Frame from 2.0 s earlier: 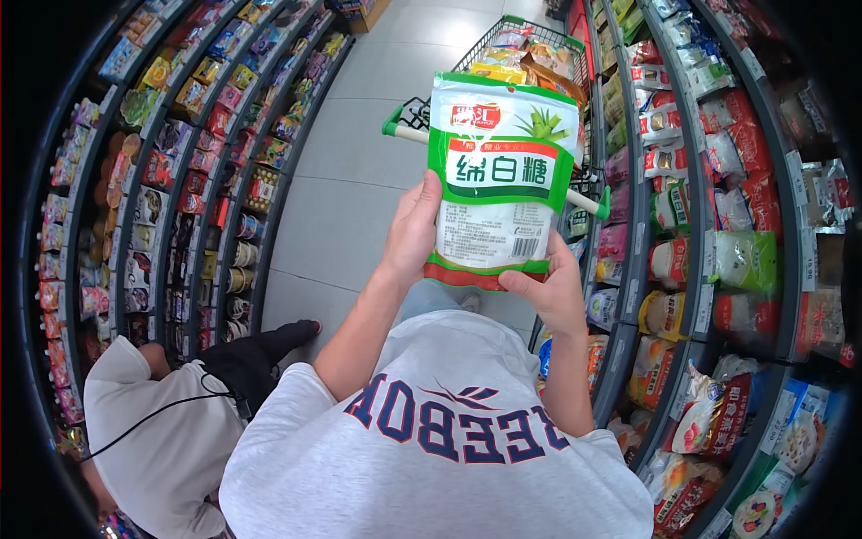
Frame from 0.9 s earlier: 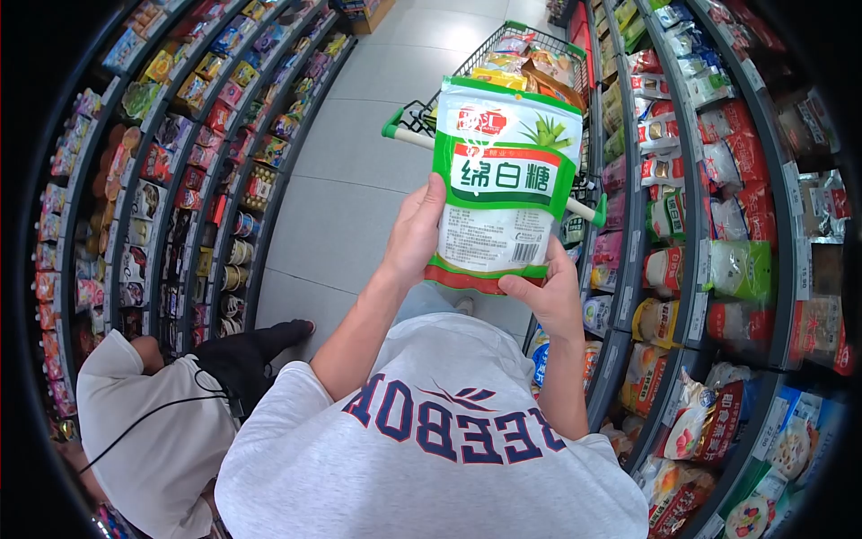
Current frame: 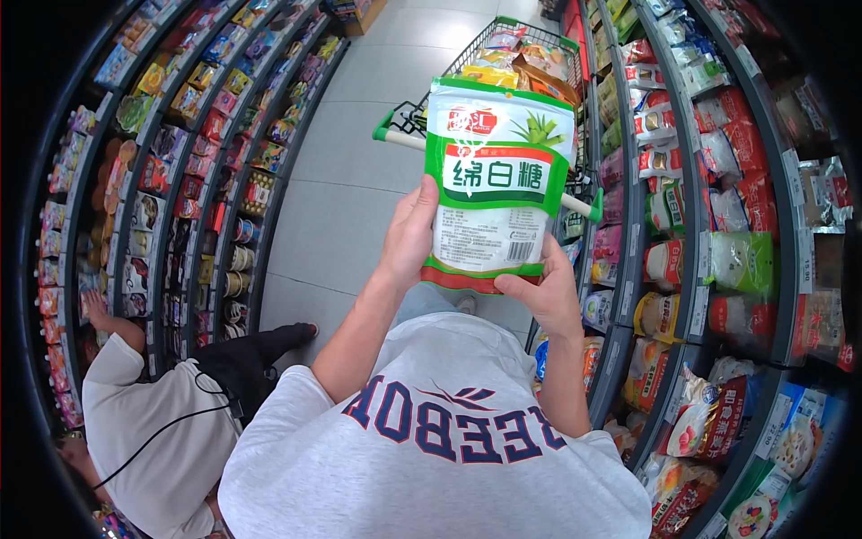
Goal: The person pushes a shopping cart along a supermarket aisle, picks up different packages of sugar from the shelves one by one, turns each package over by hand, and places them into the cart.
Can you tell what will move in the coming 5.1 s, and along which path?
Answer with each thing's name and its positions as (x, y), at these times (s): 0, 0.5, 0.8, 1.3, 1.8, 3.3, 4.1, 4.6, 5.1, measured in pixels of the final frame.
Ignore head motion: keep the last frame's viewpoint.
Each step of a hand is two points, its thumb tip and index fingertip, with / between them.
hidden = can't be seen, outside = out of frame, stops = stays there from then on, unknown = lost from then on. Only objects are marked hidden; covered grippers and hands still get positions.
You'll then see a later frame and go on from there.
green and white sugar bag: (494, 186) (501, 184) (502, 183) (502, 182) (501, 185) (584, 183) (514, 108) (500, 75) (504, 77)

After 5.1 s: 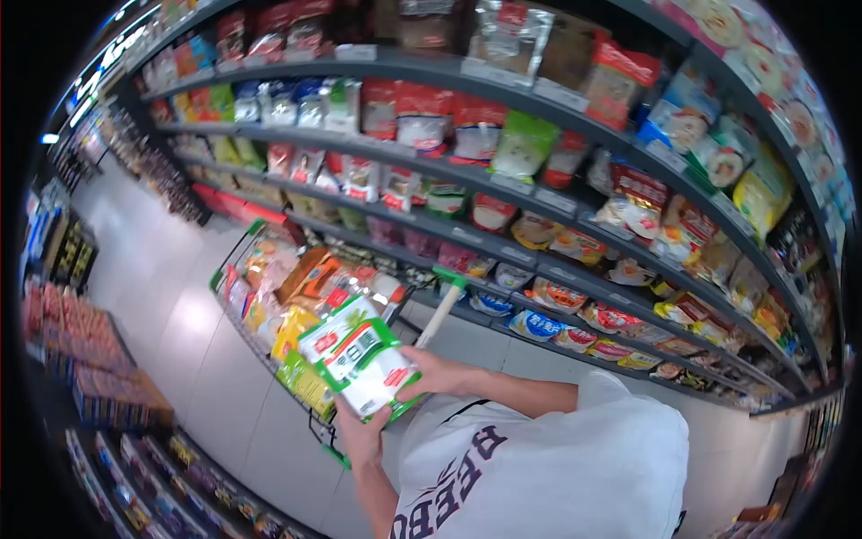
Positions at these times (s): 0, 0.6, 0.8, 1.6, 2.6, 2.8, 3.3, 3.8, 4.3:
green and white sugar bag: (361, 360) (343, 338) (312, 300) (252, 261) (214, 277) (215, 276) (221, 276) stops
wire shopping cart with green corners: (318, 299) (293, 321) (286, 324) (268, 313) (253, 301) (252, 298) (255, 293) (260, 287) (279, 284)
left hand: (391, 410)/(349, 376) (332, 410)/(319, 405) (327, 411)/(316, 409) (304, 401)/(293, 402) (293, 386)/(281, 385) (295, 385)/(283, 385) (299, 382)/(287, 381) (301, 381)/(292, 381) (311, 380)/(296, 382)
right hand: (400, 398)/(388, 360) (370, 366)/(363, 332) (338, 328)/(331, 292) (252, 262)/(253, 256) (222, 287)/(207, 271) (217, 291)/(207, 274) (221, 292)/(215, 273) (236, 271)/(232, 265) (362, 268)/(366, 243)

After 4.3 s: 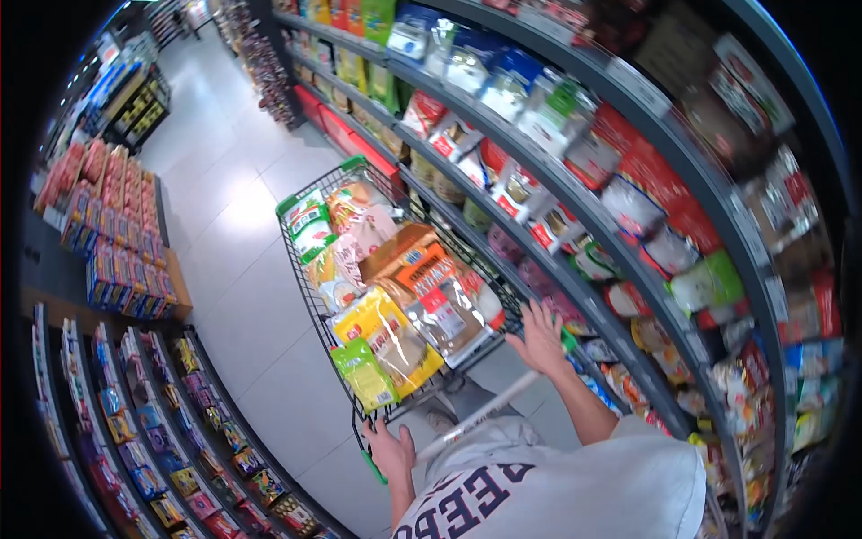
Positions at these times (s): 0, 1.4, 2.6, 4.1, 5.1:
wire shopping cart with green corners: (393, 294) (400, 300) (394, 298) (385, 288) (367, 278)
left hand: (402, 428)/(381, 419) (402, 420)/(378, 416) (407, 421)/(381, 415) (404, 404)/(378, 398) (383, 393)/(357, 386)
right hand: (509, 333)/(523, 304) (499, 361)/(518, 332) (498, 363)/(517, 338) (490, 335)/(509, 312) (483, 312)/(492, 307)

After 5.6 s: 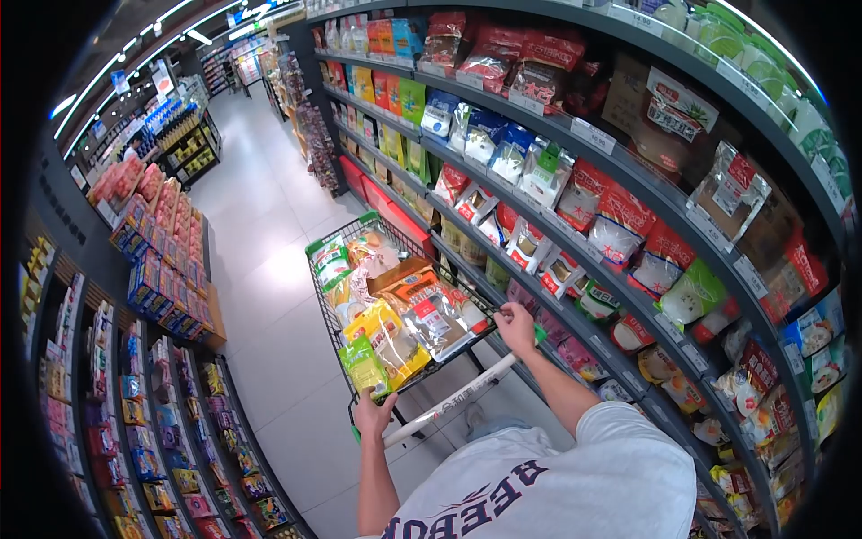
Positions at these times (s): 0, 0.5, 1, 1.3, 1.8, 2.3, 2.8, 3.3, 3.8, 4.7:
silver sugar pouch with green label: (545, 171) (545, 171) (545, 175) (540, 174) (461, 259) (398, 378) (417, 383) (387, 429) (375, 418) (386, 372)
left hand: (395, 396)/(374, 391) (388, 388)/(373, 388) (388, 387)/(373, 386) (389, 388)/(375, 385) (397, 361)/(388, 356) (401, 404)/(388, 391) (367, 437)/(365, 426) (390, 457)/(366, 426) (365, 429)/(364, 419) (385, 394)/(381, 385)
right hand: (498, 312)/(505, 308) (561, 196)/(572, 196) (554, 191)/(561, 195) (554, 187)/(559, 189) (488, 248)/(490, 251) (417, 392)/(410, 371) (425, 399)/(425, 370) (407, 430)/(401, 412) (389, 413)/(382, 405) (403, 354)/(398, 359)

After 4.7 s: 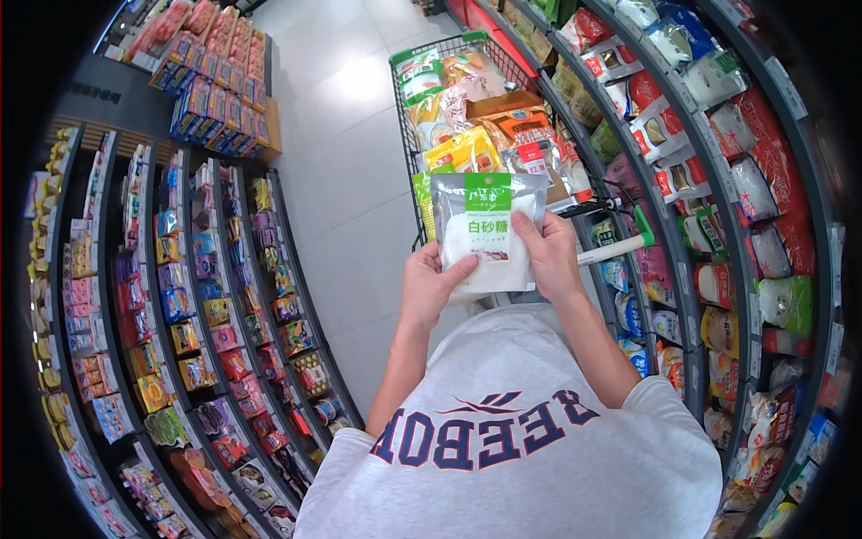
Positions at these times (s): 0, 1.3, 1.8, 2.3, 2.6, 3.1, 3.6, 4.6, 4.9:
silver sugar pouch with green label: (488, 232) (531, 233) (544, 225) (542, 224) (543, 225) (540, 224) (539, 222) (533, 247) (535, 236)
left hand: (476, 259)/(472, 244) (508, 275)/(504, 262) (505, 276)/(502, 248) (498, 272)/(499, 247) (490, 257)/(496, 254) (486, 248)/(490, 259) (483, 249)/(490, 258) (496, 266)/(492, 234) (511, 276)/(492, 227)
right hand: (516, 215)/(505, 218) (558, 247)/(548, 239) (567, 240)/(556, 229) (566, 239)/(556, 227) (565, 243)/(555, 228) (563, 242)/(552, 231) (565, 241)/(554, 228) (549, 265)/(549, 225) (559, 267)/(560, 221)

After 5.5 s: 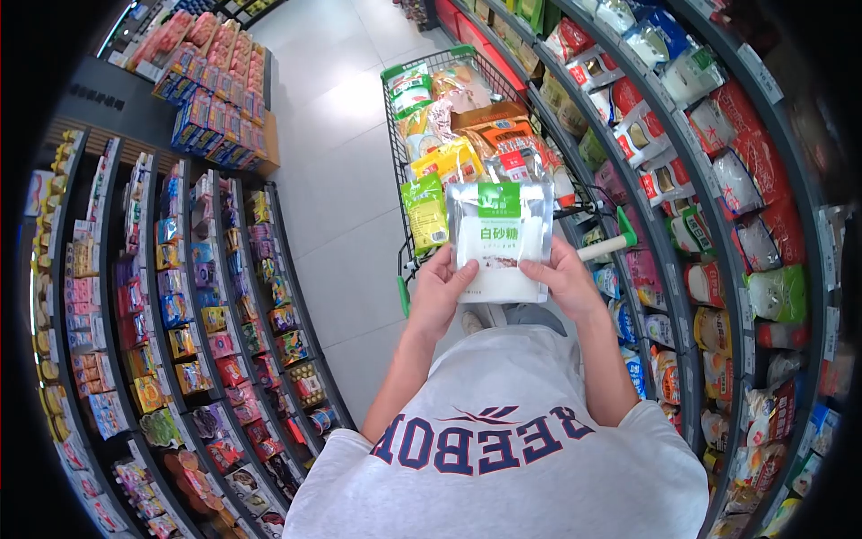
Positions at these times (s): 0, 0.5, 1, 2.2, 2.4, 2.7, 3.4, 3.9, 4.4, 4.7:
silver sugar pouch with green label: (500, 241) (470, 257) (505, 263) (567, 242) (570, 230) (557, 232) (537, 256) (560, 254) (505, 281) (497, 277)
left hand: (477, 267)/(474, 240) (454, 294)/(446, 268) (433, 308)/(437, 280) (425, 296)/(434, 279) (424, 295)/(433, 277) (429, 292)/(439, 275) (441, 289)/(453, 274) (451, 285)/(464, 271) (438, 284)/(454, 271) (428, 280)/(452, 271)
right hand: (521, 264)/(517, 236) (483, 293)/(486, 258) (516, 281)/(521, 252) (569, 273)/(580, 236) (563, 267)/(574, 232) (553, 265)/(562, 229) (552, 290)/(559, 245) (552, 289)/(557, 249) (521, 309)/(516, 271) (504, 304)/(500, 269)

